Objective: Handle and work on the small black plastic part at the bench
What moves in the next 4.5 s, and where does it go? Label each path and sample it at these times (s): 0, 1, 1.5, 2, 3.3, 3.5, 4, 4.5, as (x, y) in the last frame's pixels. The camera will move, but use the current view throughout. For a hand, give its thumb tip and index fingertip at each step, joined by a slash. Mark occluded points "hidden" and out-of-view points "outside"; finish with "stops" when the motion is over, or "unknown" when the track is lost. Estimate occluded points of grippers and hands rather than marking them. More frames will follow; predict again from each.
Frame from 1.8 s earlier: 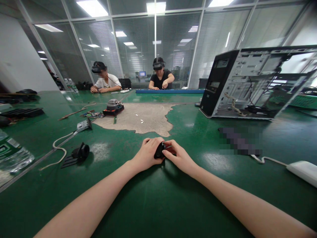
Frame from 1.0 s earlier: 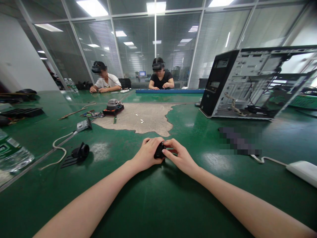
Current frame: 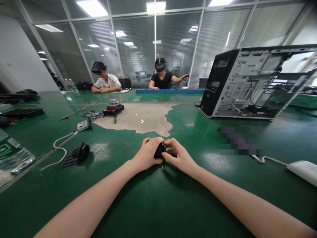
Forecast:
right hand: (164, 153)/(164, 147) (168, 148)/(169, 143) (162, 151)/(163, 146) stops

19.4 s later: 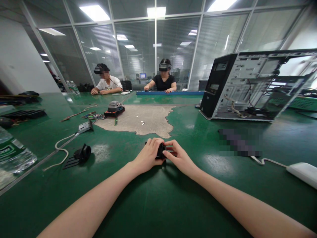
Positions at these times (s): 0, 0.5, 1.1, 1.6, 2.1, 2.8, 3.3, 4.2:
right hand: (165, 152)/(164, 147) (165, 152)/(164, 147) (165, 152)/(164, 147) (169, 147)/(169, 144) (162, 155)/(163, 147) (163, 153)/(163, 146) (162, 151)/(162, 145) (162, 149)/(163, 144)

